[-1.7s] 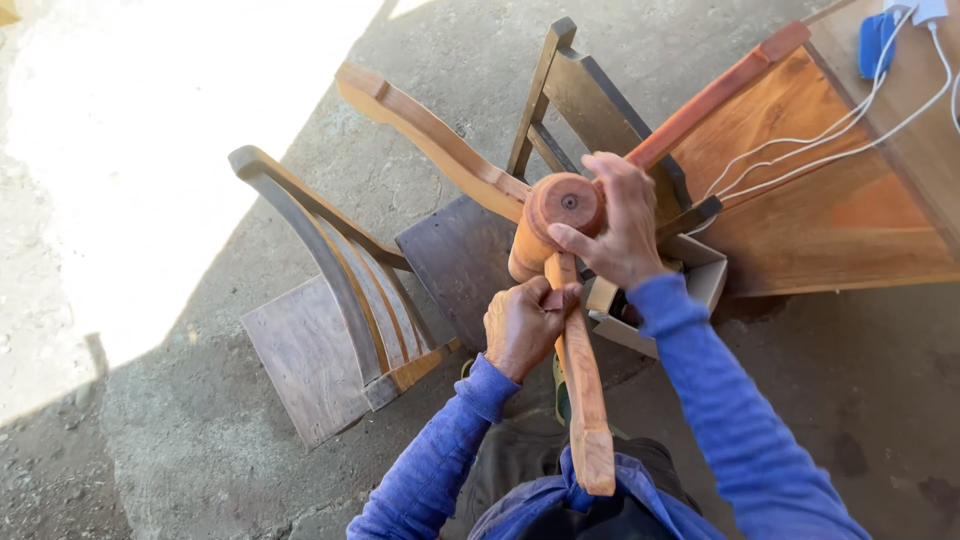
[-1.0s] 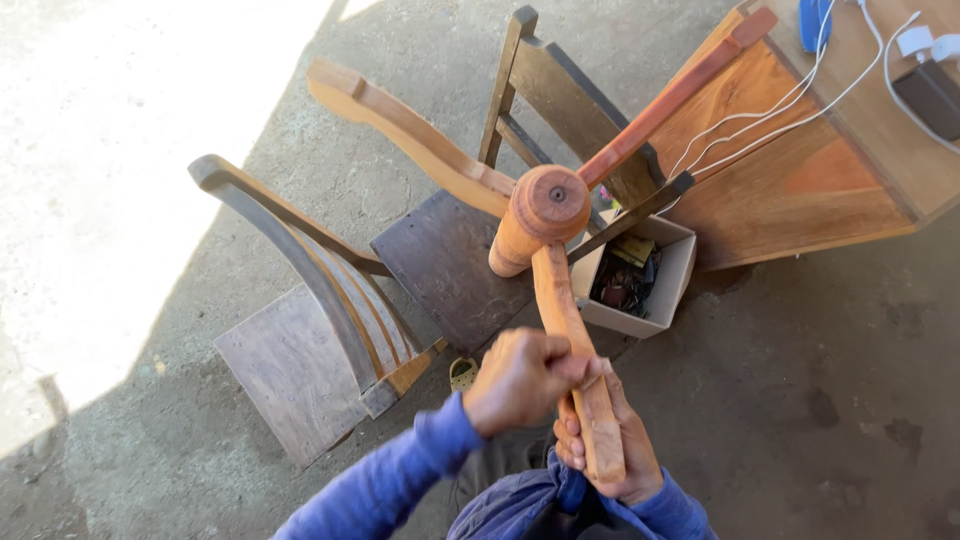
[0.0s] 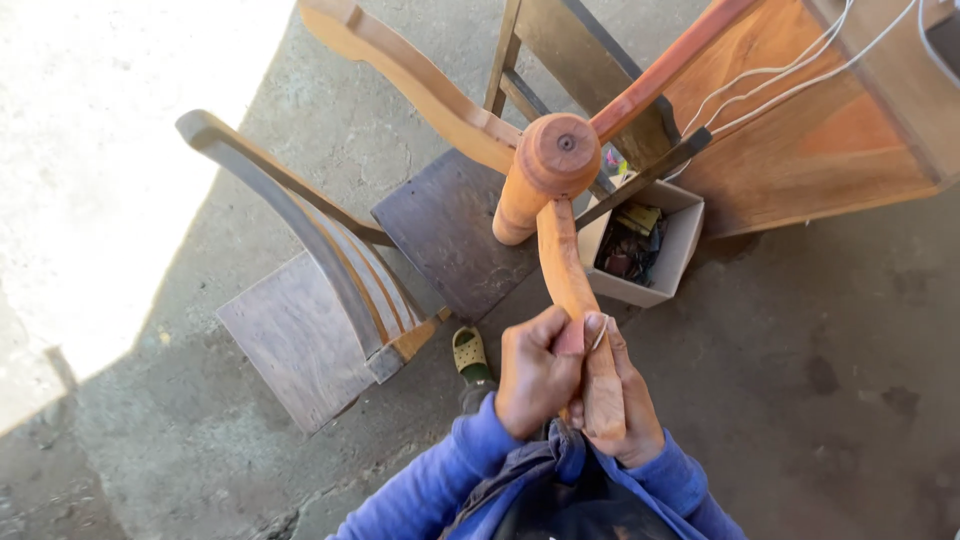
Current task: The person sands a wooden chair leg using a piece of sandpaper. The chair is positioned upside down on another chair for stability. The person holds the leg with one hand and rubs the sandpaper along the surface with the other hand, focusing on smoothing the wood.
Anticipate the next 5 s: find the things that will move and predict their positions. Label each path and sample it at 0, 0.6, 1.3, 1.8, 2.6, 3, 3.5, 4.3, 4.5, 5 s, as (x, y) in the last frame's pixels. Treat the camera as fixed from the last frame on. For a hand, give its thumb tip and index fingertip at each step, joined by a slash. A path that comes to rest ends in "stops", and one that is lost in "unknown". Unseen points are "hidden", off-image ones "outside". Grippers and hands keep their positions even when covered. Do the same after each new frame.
three-legged wooden pedestal base: (555, 160) (562, 177) (558, 179) (562, 173) (596, 171) (609, 143) (584, 154) (589, 152) (586, 153) (578, 155)
small reddish piece of sandpaper: (574, 337) (593, 374) (561, 282) (572, 286) (647, 267) (684, 236) (587, 252) (582, 205) (589, 220) (575, 201)
left hand: (594, 331)/(580, 367) (616, 360)/(597, 383) (580, 276)/(571, 307) (591, 273)/(568, 303) (636, 292)/(634, 243) (631, 196)/(627, 160) (595, 103)/(578, 107) (589, 103)/(576, 101) (583, 104)/(570, 105) (585, 113)/(567, 112)
right hand: (617, 331)/(565, 353) (636, 347)/(590, 357) (628, 337)/(585, 376) (634, 335)/(591, 377) (638, 303)/(635, 266) (665, 246)/(662, 224) (602, 241)/(587, 229) (576, 215)/(574, 199) (581, 220)/(577, 207) (576, 214)/(572, 203)

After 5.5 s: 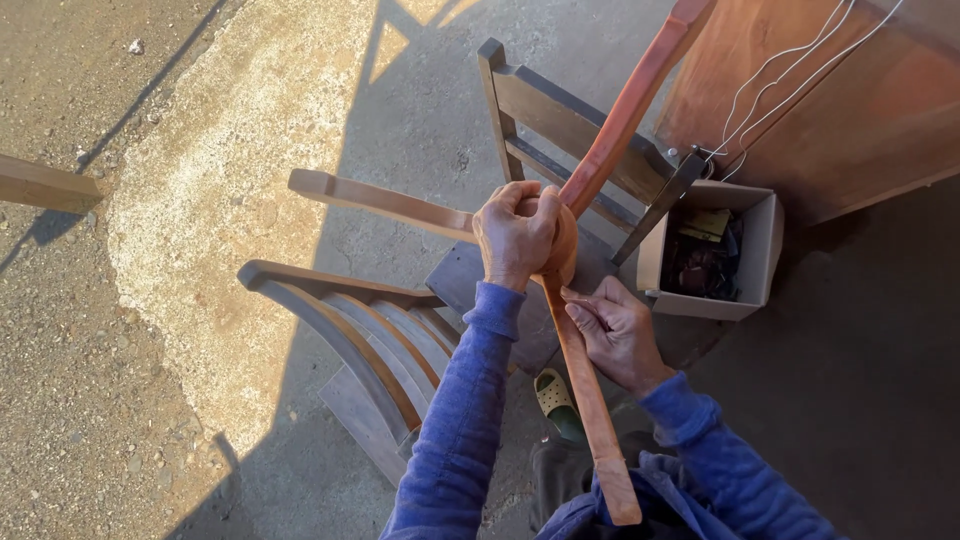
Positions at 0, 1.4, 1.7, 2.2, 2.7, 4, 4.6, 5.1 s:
small reddish piece of sandpaper: (574, 299) (565, 362) (568, 340) (580, 388) (583, 458) (565, 399) (562, 338) (598, 498)
right hand: (565, 302)/(560, 285) (559, 362)/(552, 343) (565, 365)/(557, 347) (566, 386)/(557, 367) (571, 461)/(562, 437) (557, 399)/(547, 380) (556, 361)/(546, 343) (601, 507)/(584, 485)

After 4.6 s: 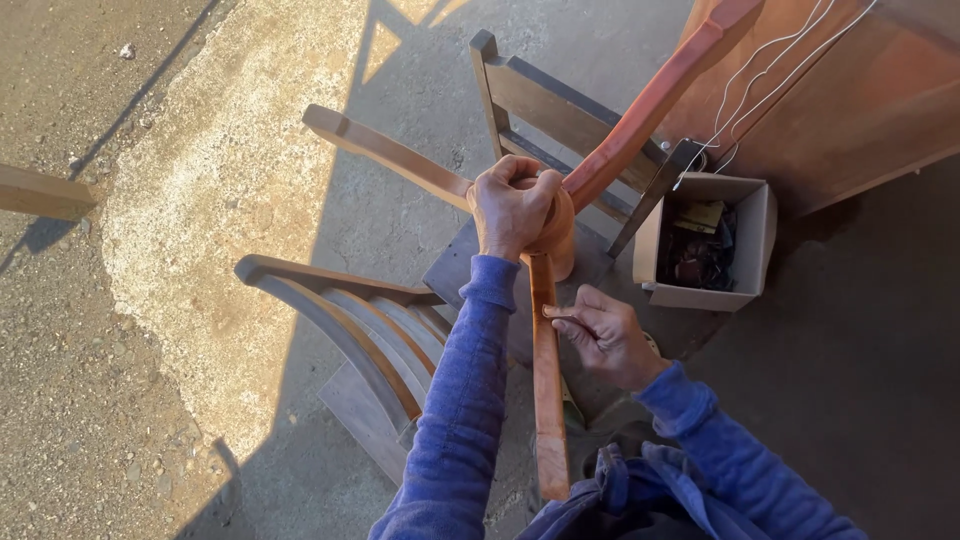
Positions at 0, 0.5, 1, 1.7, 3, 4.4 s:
three-legged wooden pedestal base: (546, 213) (549, 211) (548, 209) (526, 223) (539, 214) (542, 211)
small reddish piece of sandpaper: (559, 314) (601, 469) (615, 412) (586, 407) (627, 420) (610, 369)
left hand: (547, 175)/(537, 171) (547, 174)/(538, 169) (535, 187)/(532, 171) (544, 438)/(544, 399) (569, 402)/(571, 356) (569, 394)/(570, 348)
right hand: (554, 336)/(544, 319) (604, 478)/(586, 457) (609, 424)/(596, 397) (577, 398)/(558, 383) (623, 423)/(610, 398) (611, 385)/(598, 364)

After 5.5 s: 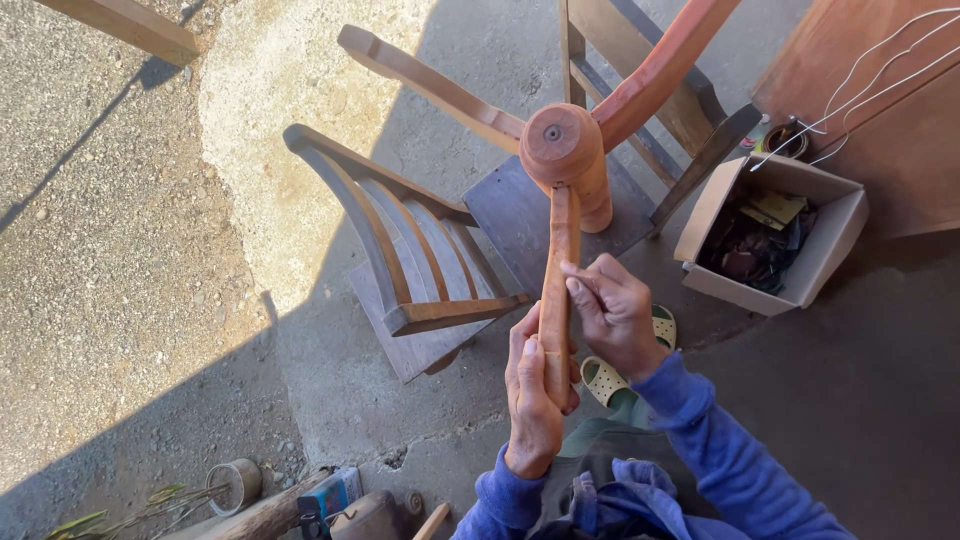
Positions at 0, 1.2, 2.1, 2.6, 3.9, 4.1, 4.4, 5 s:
small reddish piece of sandpaper: (573, 274) (548, 292) (555, 337) (556, 352) (569, 228) (570, 198) (564, 200) (553, 192)
left hand: (525, 345)/(546, 304) (511, 334)/(531, 295) (508, 339)/(526, 301) (510, 339)/(531, 301) stops
right hand: (573, 288)/(565, 271) (547, 281)/(541, 276) (552, 345)/(545, 321) (554, 350)/(550, 325) (569, 224)/(566, 213) (568, 213)/(566, 200) (564, 221)/(561, 205) (549, 204)/(553, 193)

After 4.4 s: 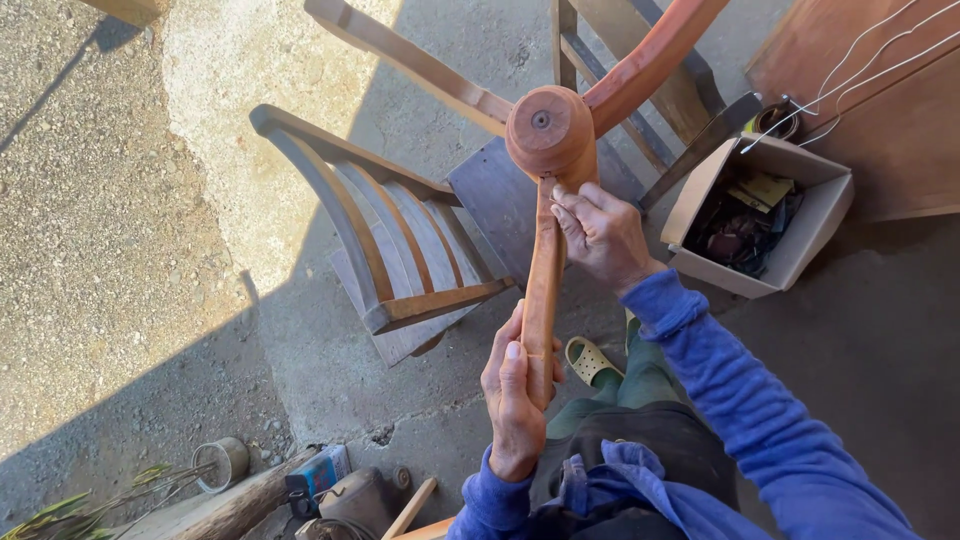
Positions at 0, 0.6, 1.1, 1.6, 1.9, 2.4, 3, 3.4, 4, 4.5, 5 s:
small reddish piece of sandpaper: (557, 199) (545, 189) (536, 290) (543, 268) (525, 343) (548, 291) (552, 260) (546, 317) (571, 258) (567, 281) (561, 265)
left hand: (511, 355)/(524, 310) (509, 349)/(525, 304) (512, 344)/(530, 301) (511, 340)/(529, 297) (511, 340)/(530, 299) (505, 335)/(527, 295) stops
right hand: (556, 221)/(553, 204) (540, 202)/(545, 190) (533, 299)/(529, 289) (542, 276)/(541, 268) (533, 332)/(521, 319) (544, 295)/(538, 278) (551, 267)/(543, 253) (548, 316)/(538, 298) (567, 270)/(558, 257) (564, 297)/(556, 280) (561, 281)/(553, 267)

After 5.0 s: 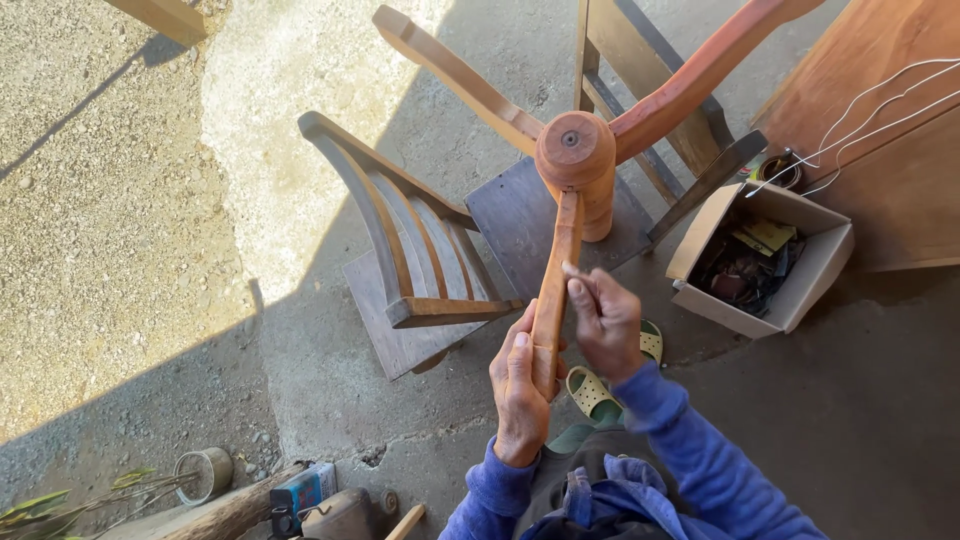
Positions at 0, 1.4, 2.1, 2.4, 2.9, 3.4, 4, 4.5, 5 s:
small reddish piece of sandpaper: (574, 274) (577, 266) (568, 301) (558, 320) (552, 328) (548, 321) (567, 294) (577, 274) (572, 282)
right hand: (574, 289)/(567, 276) (574, 275)/(567, 261) (568, 310)/(562, 291) (563, 312)/(555, 296) (560, 326)/(548, 308) (553, 319)/(546, 307) (566, 298)/(561, 290) (572, 280)/(564, 272) (571, 291)/(566, 279)

